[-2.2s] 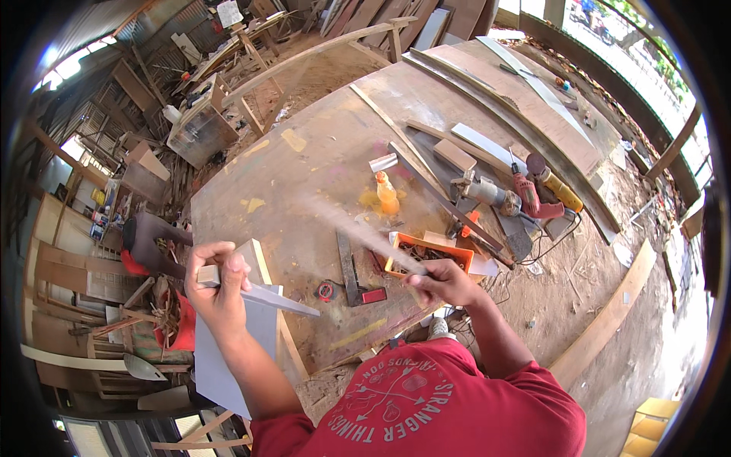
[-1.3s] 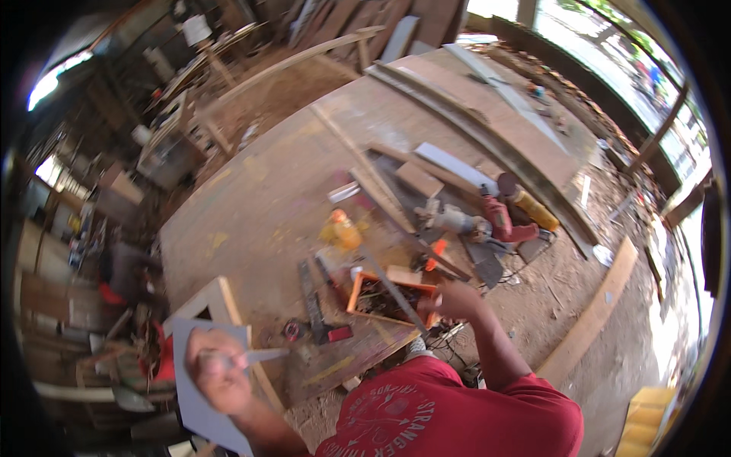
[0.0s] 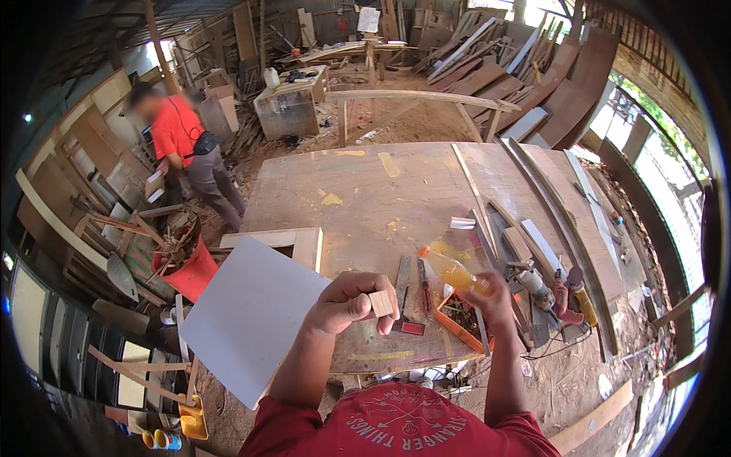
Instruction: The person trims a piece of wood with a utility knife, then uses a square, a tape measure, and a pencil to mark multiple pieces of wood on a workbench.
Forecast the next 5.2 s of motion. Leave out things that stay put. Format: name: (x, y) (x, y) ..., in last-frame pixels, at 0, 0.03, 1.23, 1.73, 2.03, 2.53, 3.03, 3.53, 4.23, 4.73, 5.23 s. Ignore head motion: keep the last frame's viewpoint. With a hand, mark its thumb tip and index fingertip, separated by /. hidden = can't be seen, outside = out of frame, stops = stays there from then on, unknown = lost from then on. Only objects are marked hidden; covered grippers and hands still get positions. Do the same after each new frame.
grey laminated wood stick: (379, 304) (377, 303) (434, 295) (435, 293) (408, 277) (322, 248) (347, 257) (343, 254) (234, 334) (267, 338) (344, 271)
orange-yellow glue bottle: (455, 273) (460, 272) (542, 235) (546, 243) (546, 247) (577, 280) (553, 280) (538, 285) (474, 245) (452, 250) (454, 250)
left hand: (363, 304)/(393, 316) (362, 304)/(392, 315) (433, 299)/(443, 298) (433, 296)/(444, 294) (418, 293)/(416, 282) (256, 224)/(274, 231) (276, 225)/(292, 239) (274, 228)/(287, 241) (196, 307)/(204, 308) (223, 314)/(233, 315) (307, 233)/(315, 236)
right hand: (465, 297)/(474, 283) (474, 289)/(485, 274) (640, 223)/(568, 143) (646, 247)/(556, 146) (622, 230)/(559, 171) (623, 295)/(607, 260) (618, 311)/(602, 238) (594, 307)/(572, 235) (452, 248)/(449, 244) (444, 266)/(433, 259) (431, 321)/(440, 280)

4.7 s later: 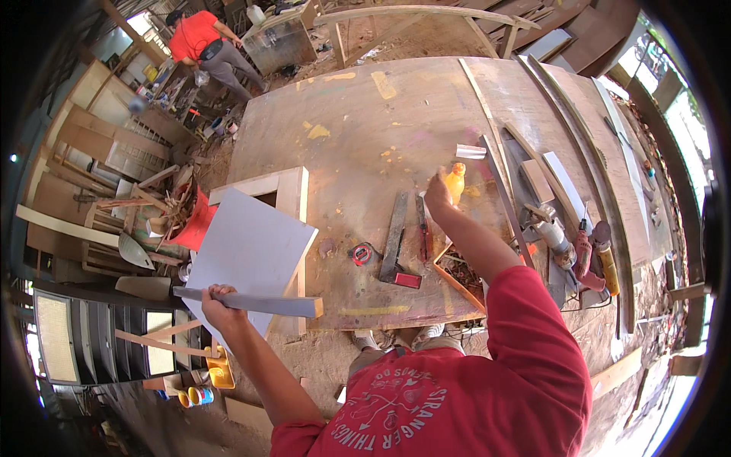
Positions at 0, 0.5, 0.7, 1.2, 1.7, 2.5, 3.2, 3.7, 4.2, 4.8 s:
grey laminated wood stick: (249, 302) (316, 224) (329, 217) (331, 218) (332, 218) (438, 283) (446, 293) (440, 292) (436, 286) (392, 214)
left hand: (203, 285)/(211, 286) (271, 184)/(277, 188) (292, 173)/(296, 179) (297, 173)/(299, 178) (287, 173)/(294, 177) (373, 290)/(371, 271) (373, 301)/(371, 278) (369, 303)/(368, 280) (367, 300)/(365, 278) (358, 256)/(348, 252)
right hand: (447, 201)/(435, 192) (395, 311)/(389, 277) (397, 318)/(390, 291) (403, 343)/(405, 306) (400, 352)/(389, 323) (542, 393)/(611, 313) (544, 422)/(588, 354) (552, 420)/(588, 356) (566, 400)/(584, 332) (525, 300)/(541, 275)

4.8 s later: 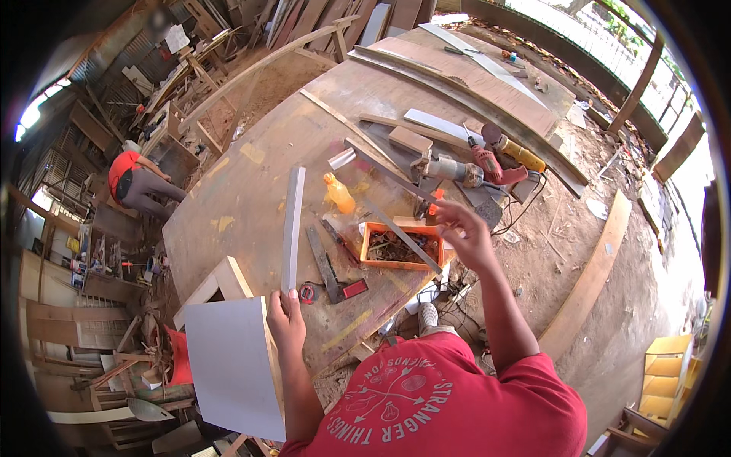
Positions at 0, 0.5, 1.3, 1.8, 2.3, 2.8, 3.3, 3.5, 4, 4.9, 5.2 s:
grey laminated wood stick: (291, 246) (304, 274) (276, 270) stops
thin grey laminate strip: (402, 235) (397, 229) (310, 272) (321, 276) (340, 212) (332, 201) (325, 193) (335, 215) (330, 249) (318, 263) (299, 292)
left hand: (293, 293)/(287, 297) (314, 300)/(304, 301) (282, 257)/(285, 232) (244, 294)/(282, 271) (293, 284)/(308, 266) (304, 287)/(313, 262) (291, 295)/(315, 267) (294, 300)/(322, 270) (294, 279)/(326, 258) (308, 279)/(333, 273) (276, 292)/(291, 281)
right hand: (440, 232)/(439, 204) (423, 252)/(418, 221) (356, 307)/(351, 257) (404, 256)/(380, 215) (360, 273)/(331, 230) (341, 315)/(313, 275) (342, 318)/(308, 290) (335, 306)/(312, 288) (344, 306)/(325, 305) (386, 342)/(346, 338) (383, 285)/(364, 273)

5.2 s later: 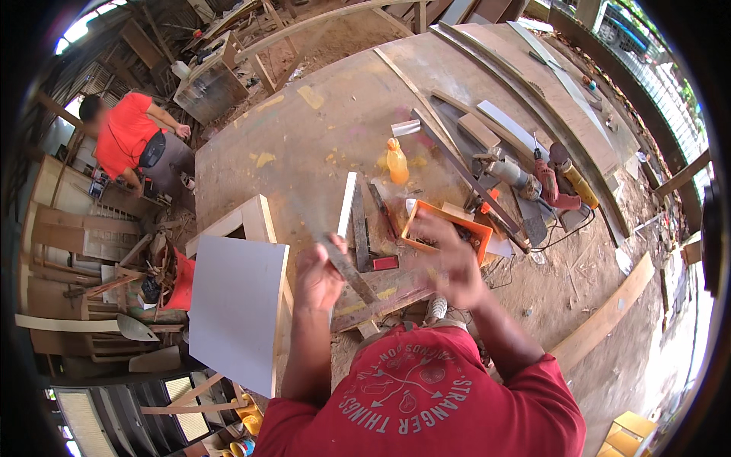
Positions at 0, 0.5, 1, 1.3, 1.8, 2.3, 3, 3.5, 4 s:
thin grey laminate strip: (337, 257) (246, 275) (244, 231) (259, 217) (251, 218) (281, 220) (235, 244) (256, 268) (292, 246)
orange-yellow glue bottle: (396, 162) (388, 160) (367, 243) (356, 247) (380, 272) (370, 246) (405, 181) (430, 159) (410, 162)
left hand: (313, 251)/(332, 244) (281, 281)/(277, 266) (287, 255)/(286, 244) (305, 259)/(305, 246) (295, 256)/(294, 243) (312, 254)/(315, 244) (255, 271)/(270, 254) (255, 295)/(272, 294) (291, 270)/(309, 271)
right hand: (427, 275)/(412, 257) (382, 176)/(388, 154) (410, 245)/(367, 214) (386, 258)/(362, 218) (423, 271)/(380, 243) (412, 246)/(373, 217) (408, 211)/(402, 179) (421, 172)/(429, 152) (393, 273)/(352, 242)

